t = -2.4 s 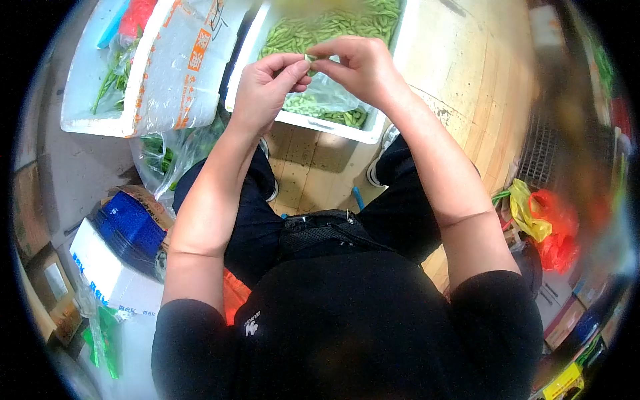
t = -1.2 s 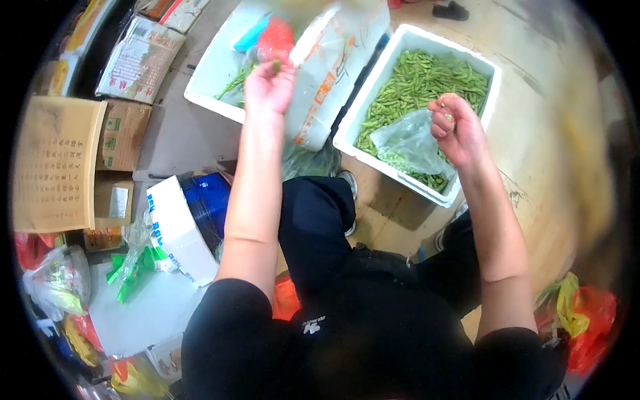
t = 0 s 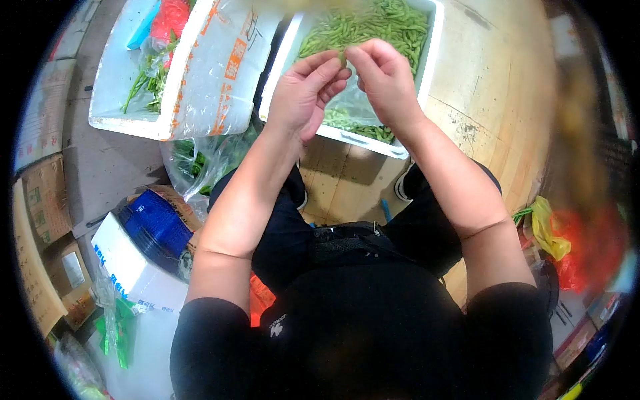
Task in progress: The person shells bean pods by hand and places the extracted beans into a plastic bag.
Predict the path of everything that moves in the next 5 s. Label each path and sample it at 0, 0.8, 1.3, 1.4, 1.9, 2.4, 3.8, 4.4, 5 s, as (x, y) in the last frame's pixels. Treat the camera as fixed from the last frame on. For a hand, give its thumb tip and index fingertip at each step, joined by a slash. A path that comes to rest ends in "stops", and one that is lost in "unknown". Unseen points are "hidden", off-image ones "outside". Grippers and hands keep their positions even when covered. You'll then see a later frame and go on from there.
green bean pod: (342, 59) (341, 54) (347, 68) (348, 70) (354, 75) (353, 73) (318, 57) hidden hidden
handful of shelled beans: hidden hidden hidden hidden hidden hidden (400, 86) (416, 64) (425, 69)
left hand: (332, 63)/(335, 55) (329, 61)/(338, 55) (351, 76)/(354, 68) (351, 79)/(354, 72) (353, 84)/(358, 79) (354, 80)/(358, 77) (309, 60)/(317, 51) (243, 22)/outside (412, 46)/(410, 46)
right hand: (349, 52)/(349, 60) (377, 50)/(361, 45) (353, 66)/(350, 65) (355, 69)/(352, 69) (360, 73)/(360, 75) (359, 74)/(357, 68) (396, 47)/(391, 49) (440, 37)/(404, 31) (446, 38)/(412, 34)

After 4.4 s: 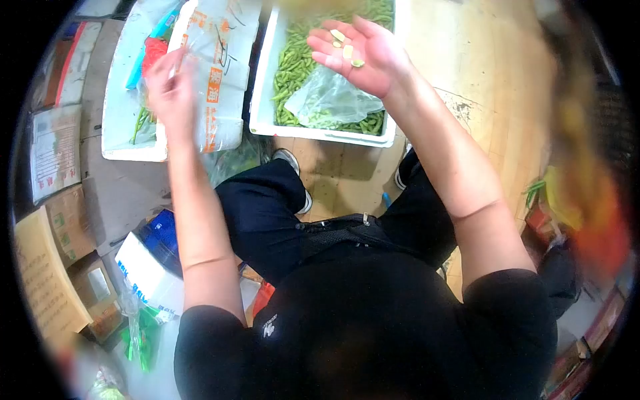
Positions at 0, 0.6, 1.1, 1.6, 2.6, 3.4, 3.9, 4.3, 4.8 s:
clear plastic bag: (330, 100) (330, 100) (330, 100) (330, 100) (332, 107) (327, 101) (321, 127) (318, 131) (301, 125)
handful of shelled beans: (346, 50) (351, 52) (336, 61) hidden hidden hidden hidden hidden hidden
left hand: (191, 62)/(179, 47) (325, 36)/(330, 36) (288, 45)/(278, 29) (140, 112)/(131, 106) (353, 73)/(356, 67) (309, 96)/(308, 97) (303, 124)/(304, 120) (278, 135)/(290, 128) (283, 152)/(296, 147)
right hand: (360, 18)/(326, 25) (362, 17)/(328, 26) (345, 26)/(310, 37) (400, 3)/(386, 2) (343, 101)/(345, 100) (355, 100)/(357, 102) (319, 110)/(315, 113) (343, 128)/(349, 129) (335, 114)/(326, 106)

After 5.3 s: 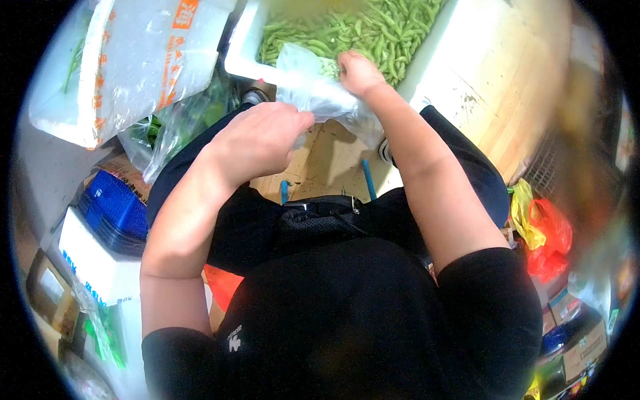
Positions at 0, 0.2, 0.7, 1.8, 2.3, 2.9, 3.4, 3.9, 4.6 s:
clear plastic bag: (320, 90) (320, 89) (319, 90) (313, 78) (334, 88) (329, 89) (331, 83) (335, 97) (341, 91)
left hand: (288, 141)/(306, 124) (284, 128)/(290, 125) (284, 126)/(286, 126) (287, 119)/(285, 118) (298, 60)/(294, 63) (316, 83)/(305, 84) (315, 97)/(308, 90) (314, 98)/(307, 92) (308, 129)/(301, 125)
right hand: (347, 71)/(343, 66) (347, 71)/(344, 66) (344, 77)/(341, 72) (335, 39)/(330, 36) (373, 28)/(369, 29) (327, 93)/(327, 88) (350, 59)/(338, 54) (352, 45)/(350, 40) (379, 30)/(377, 25)

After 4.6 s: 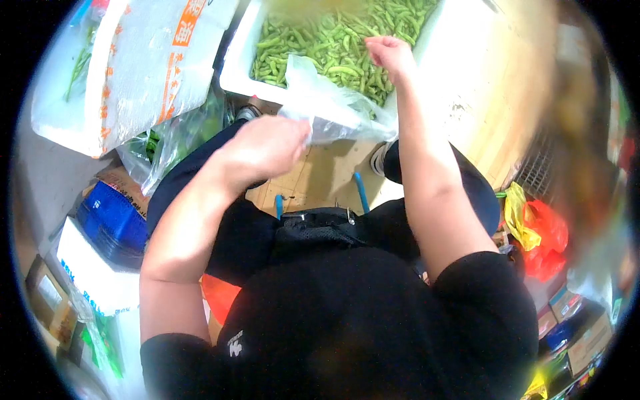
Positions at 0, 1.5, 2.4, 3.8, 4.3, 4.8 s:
clear plastic bag: (330, 105) (342, 122) stops
green bean pod: hidden (347, 88) (353, 62) (362, 52) (359, 59) (361, 60)
left hand: (299, 142)/(293, 139) (336, 98)/(335, 87) (339, 61)/(349, 73) (357, 65)/(352, 48) (360, 74)/(352, 66) (362, 75)/(353, 68)
right hand: (365, 45)/(364, 40) (369, 98)/(362, 87) (366, 73)/(363, 55) (376, 56)/(362, 47) (375, 62)/(360, 52) (377, 63)/(362, 54)

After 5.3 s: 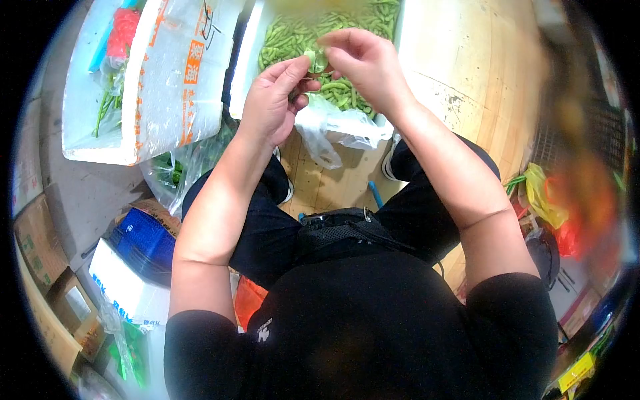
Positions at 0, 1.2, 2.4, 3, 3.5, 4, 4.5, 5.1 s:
green bean pod: (316, 60) (308, 62) (311, 67) (310, 70) (309, 67) (311, 65) (314, 71) (313, 74)
left hand: (300, 60)/(310, 61) (308, 72)/(305, 67) (307, 77)/(304, 76) (307, 78)/(305, 76) (304, 73)/(307, 72) (306, 70)/(310, 73) stops
right hand: (329, 51)/(321, 46) (321, 65)/(316, 52) (316, 73)/(317, 58) (319, 75)/(314, 61) (317, 73)/(313, 56) (317, 71)/(311, 57) (320, 76)/(314, 63) (315, 59)/(304, 61)

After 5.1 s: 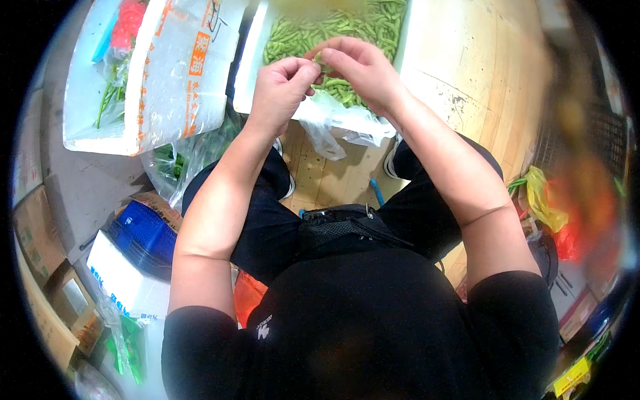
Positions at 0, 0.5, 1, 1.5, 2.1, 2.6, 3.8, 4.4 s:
green bean pod: (321, 68) (283, 41) hidden hidden hidden hidden hidden hidden
green bean pod: hidden hidden (162, 57) (294, 36) (314, 48) (310, 35) (327, 53) (327, 57)
left hand: (317, 65)/(322, 70) (274, 50)/(284, 54) (140, 46)/(152, 26) (297, 46)/(294, 25) (309, 55)/(317, 45) (311, 44)/(313, 30) (327, 63)/(329, 51) (313, 53)/(324, 56)
right hand: (323, 54)/(312, 55) (361, 27)/(349, 30) (368, 24)/(350, 25) (358, 33)/(343, 28) (327, 51)/(327, 46) (359, 41)/(359, 31) (338, 54)/(334, 49) (345, 48)/(335, 44)

